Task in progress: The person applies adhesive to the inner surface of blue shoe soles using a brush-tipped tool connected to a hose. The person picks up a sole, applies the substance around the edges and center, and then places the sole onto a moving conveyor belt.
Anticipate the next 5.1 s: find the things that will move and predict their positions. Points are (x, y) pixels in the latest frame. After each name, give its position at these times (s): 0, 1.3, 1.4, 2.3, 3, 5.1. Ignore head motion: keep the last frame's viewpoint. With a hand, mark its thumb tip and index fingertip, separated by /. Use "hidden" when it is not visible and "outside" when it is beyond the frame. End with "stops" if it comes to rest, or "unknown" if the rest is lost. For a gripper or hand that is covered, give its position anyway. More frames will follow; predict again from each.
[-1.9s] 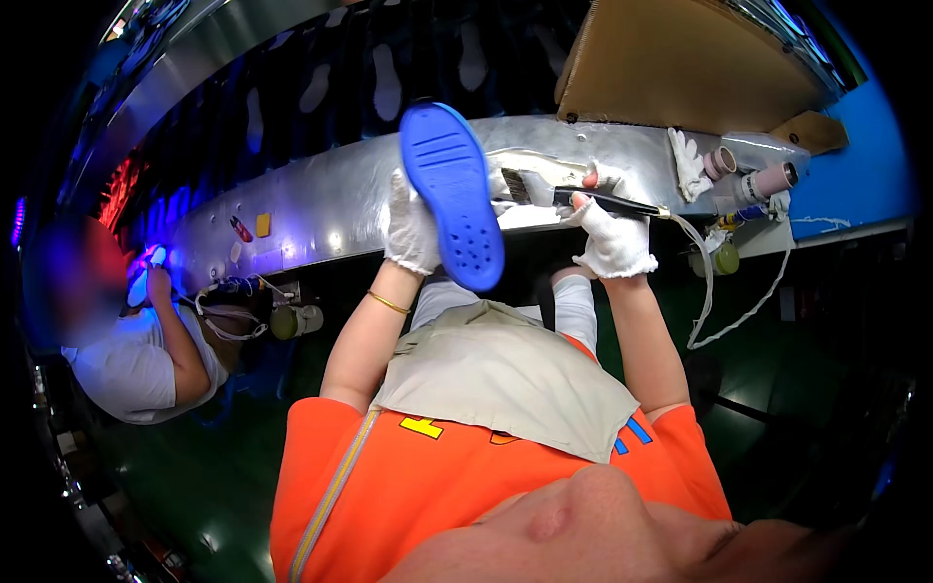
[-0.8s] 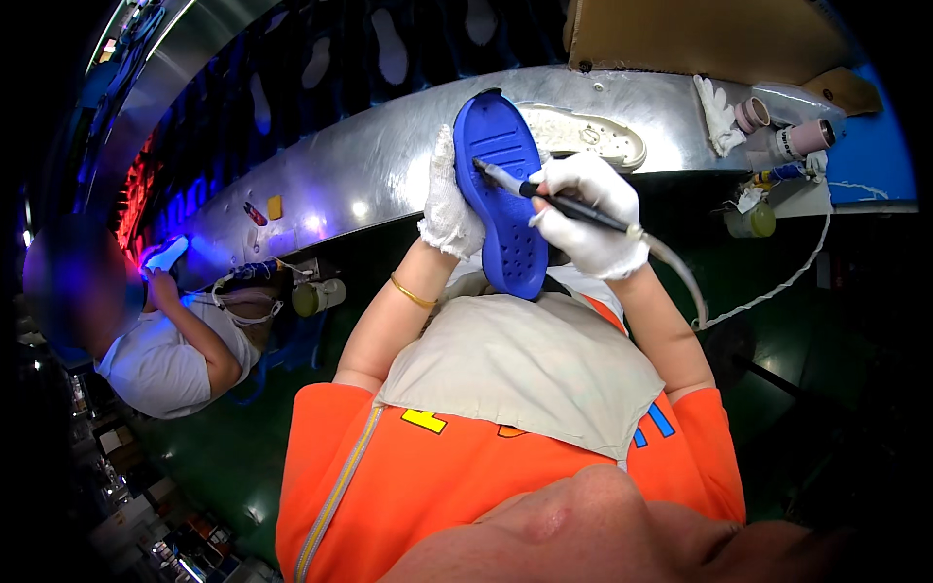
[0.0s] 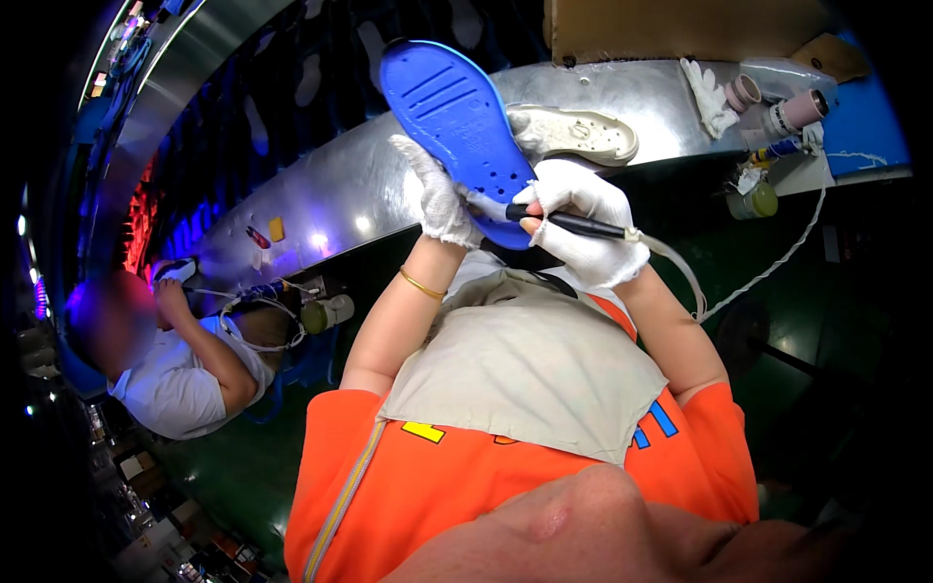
blue shoe sole: (464, 134) (494, 126) (487, 123) (466, 163) (493, 153) (502, 81)
black-handled glue brush with hose: (557, 220) (553, 173) (547, 178) (580, 159) (542, 200) (562, 181)
left hand: (383, 144)/(491, 107) (485, 68)/(516, 101) (482, 66)/(512, 99) (428, 119)/(480, 112) (421, 114)/(503, 104) (422, 57)/(496, 60)
right hand: (531, 226)/(538, 214) (542, 193)/(542, 185) (536, 194)/(533, 185) (563, 167)/(572, 148) (530, 208)/(525, 180) (549, 196)/(548, 179)

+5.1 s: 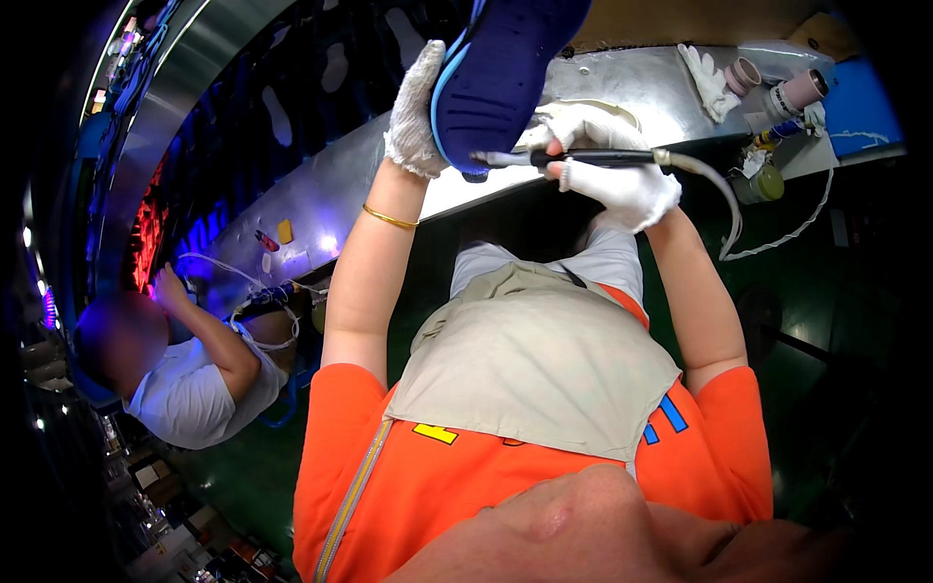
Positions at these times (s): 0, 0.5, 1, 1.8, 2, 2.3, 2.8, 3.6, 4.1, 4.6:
blue shoe sole: (503, 66) (539, 105) (510, 77) (514, 120) (513, 117) (507, 117) (512, 113) (502, 129) (504, 130) (509, 108)
black-handled glue brush with hose: (569, 157) (564, 148) (562, 160) (560, 117) (597, 72) (590, 83) (588, 67) (581, 118) (576, 169) (562, 156)
left hand: (423, 46)/(496, 47) (518, 57)/(540, 84) (451, 58)/(518, 66) (455, 111)/(511, 89) (453, 110)/(518, 94) (452, 100)/(514, 91) (447, 100)/(523, 94) (456, 96)/(514, 99) (479, 92)/(516, 105) (481, 81)/(520, 88)
right hand: (556, 173)/(554, 157) (551, 169)/(539, 160) (549, 176)/(545, 162) (540, 114)/(544, 99) (573, 72)/(573, 63) (569, 94)/(566, 80) (572, 88)/(571, 67) (576, 120)/(574, 103) (562, 179)/(559, 165) (600, 131)/(577, 125)

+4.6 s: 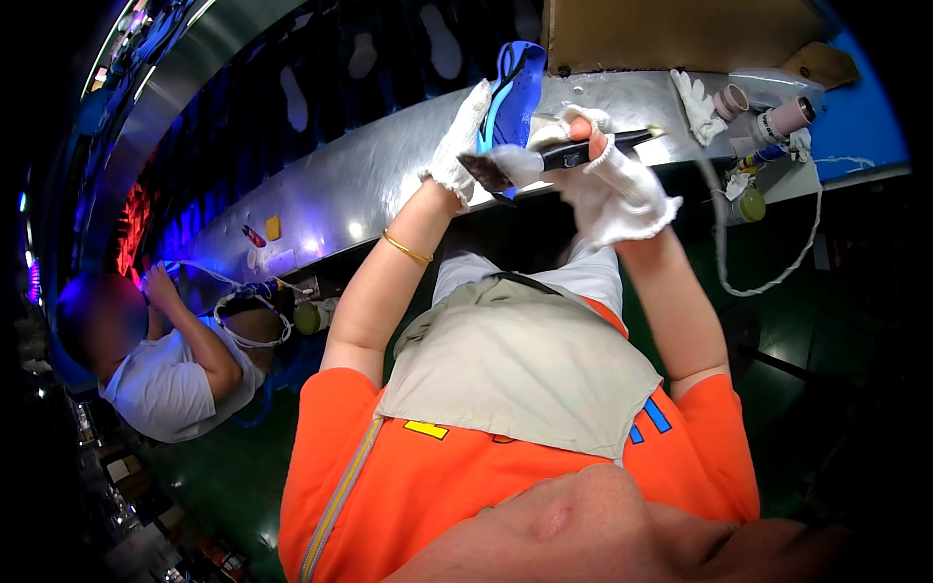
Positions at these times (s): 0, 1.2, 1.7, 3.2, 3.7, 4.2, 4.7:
blue shoe sole: hidden hidden outside (535, 177) (513, 179) (510, 193) (444, 106)
black-handled glue brush with hose: (561, 154) (647, 120) (632, 124) (569, 148) (566, 190) (572, 224) (551, 194)
left hand: (485, 86)/(522, 96) outside outside (460, 130)/(529, 112) (440, 125)/(508, 121) (442, 160)/(530, 165) (360, 123)/(483, 62)
right hand: (598, 133)/(577, 127) (674, 122)/(661, 111) (636, 138)/(644, 121) (551, 152)/(563, 130) (550, 208)/(558, 189) (555, 231)/(562, 219) (539, 197)/(548, 185)

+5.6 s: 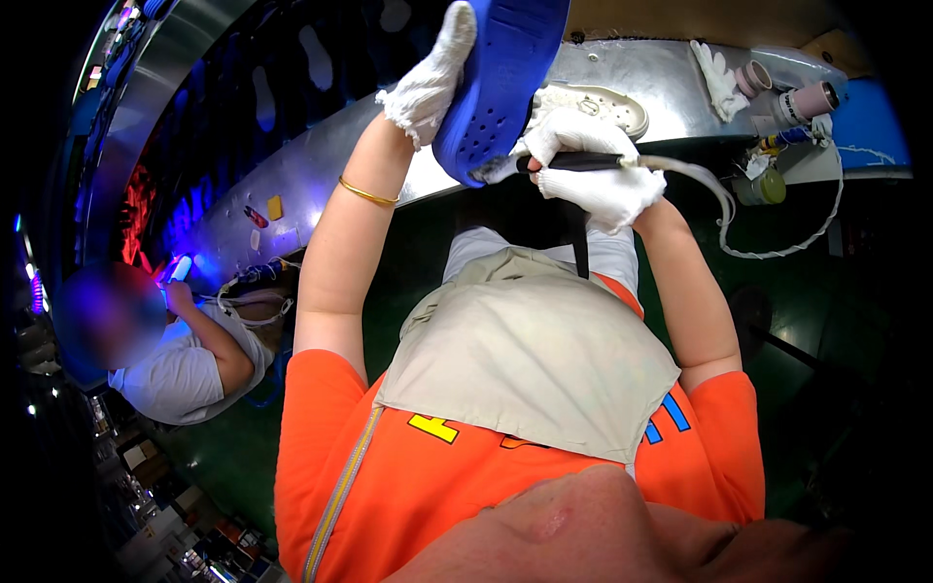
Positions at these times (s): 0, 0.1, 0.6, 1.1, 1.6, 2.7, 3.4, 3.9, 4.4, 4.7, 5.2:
blue shoe sole: (503, 76) (505, 84) (497, 84) (450, 107) (523, 135) (485, 65) (484, 46) (489, 43) (550, 81) (545, 89) (501, 64)
black-handled glue brush with hose: (554, 162) (560, 159) (568, 125) (592, 124) (583, 143) (564, 171) (580, 144) (579, 159) (574, 143) (579, 133) (564, 159)
left hand: (440, 9)/(530, 40) (500, 15)/(529, 52) (503, 17)/(521, 52) (398, 53)/(468, 61) (458, 87)/(532, 84) (407, 75)/(502, 44) (395, 40)/(494, 19) (409, 17)/(496, 17) (518, 28)/(543, 58) (529, 33)/(553, 71) (432, 56)/(514, 48)
right hand: (544, 180)/(545, 170) (548, 175)/(549, 166) (560, 146)/(561, 134) (585, 136)/(591, 114) (560, 146)/(568, 123) (549, 181)/(554, 166) (565, 159)/(567, 146) (573, 172)/(570, 153) (557, 159)/(549, 148) (571, 157)/(564, 141) (547, 168)/(547, 155)

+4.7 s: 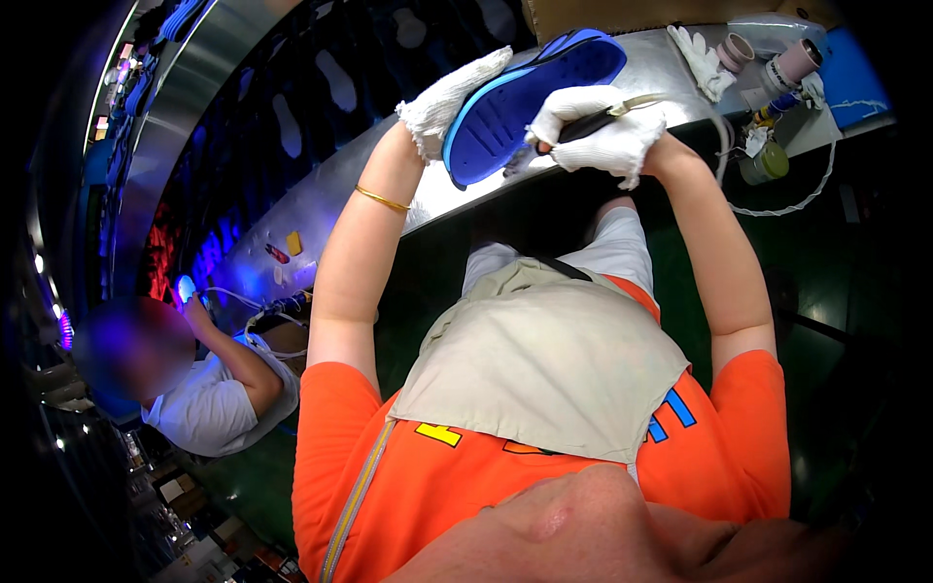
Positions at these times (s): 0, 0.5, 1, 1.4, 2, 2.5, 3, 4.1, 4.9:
blue shoe sole: (525, 99) (480, 83) (492, 106) (492, 107) (504, 114) (481, 100) (471, 97) (499, 125) (469, 41)
black-handled glue brush with hose: (563, 136) (547, 162) (560, 111) (559, 105) (549, 69) (572, 135) (545, 191) (567, 155) (590, 113)
left hand: (499, 49)/(531, 81) (416, 85)/(489, 66) (439, 108)/(489, 88) (449, 113)/(494, 91) (441, 112)/(510, 87) (421, 99)/(490, 82) (417, 102)/(479, 79) (468, 94)/(508, 101) (410, 32)/(470, 17)
right hand: (558, 161)/(550, 146) (532, 173)/(531, 161) (536, 124)/(536, 108) (531, 115)/(529, 96) (539, 79)/(539, 62) (575, 143)/(564, 134) (545, 193)/(541, 180) (551, 175)/(548, 155) (625, 111)/(606, 95)

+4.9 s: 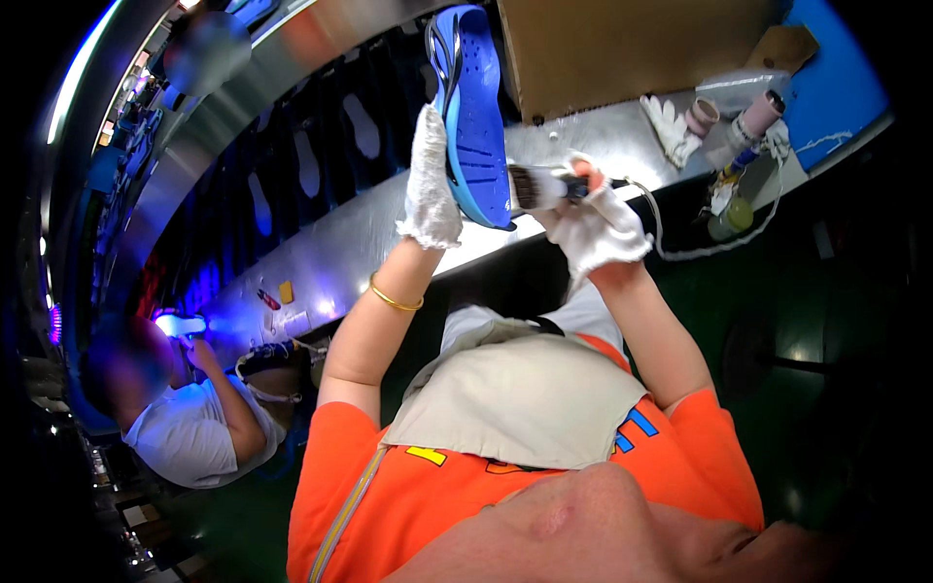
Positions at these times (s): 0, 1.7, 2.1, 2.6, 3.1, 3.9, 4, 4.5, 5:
blue shoe sole: hidden (464, 196) (502, 241) (493, 248) (505, 262) (420, 169) (419, 163) (481, 167) (478, 180)
black-handled glue brush with hose: (569, 185) (575, 184) (528, 194) (536, 239) (550, 280) (539, 231) (529, 242) (532, 243) (531, 228)
left hand: (423, 108)/(472, 97) (402, 163)/(471, 140) (437, 207)/(490, 181) (429, 206)/(486, 191) (452, 237)/(518, 238) (346, 193)/(455, 126) (341, 192)/(456, 125) (420, 146)/(497, 143) (467, 129)/(498, 157)
right hand: (598, 182)/(582, 169) (562, 190)/(569, 169) (512, 205)/(516, 181) (522, 253)/(519, 226) (543, 283)/(546, 270) (523, 241)/(531, 232) (520, 250)/(525, 239) (528, 258)/(521, 248) (526, 243)/(524, 232)

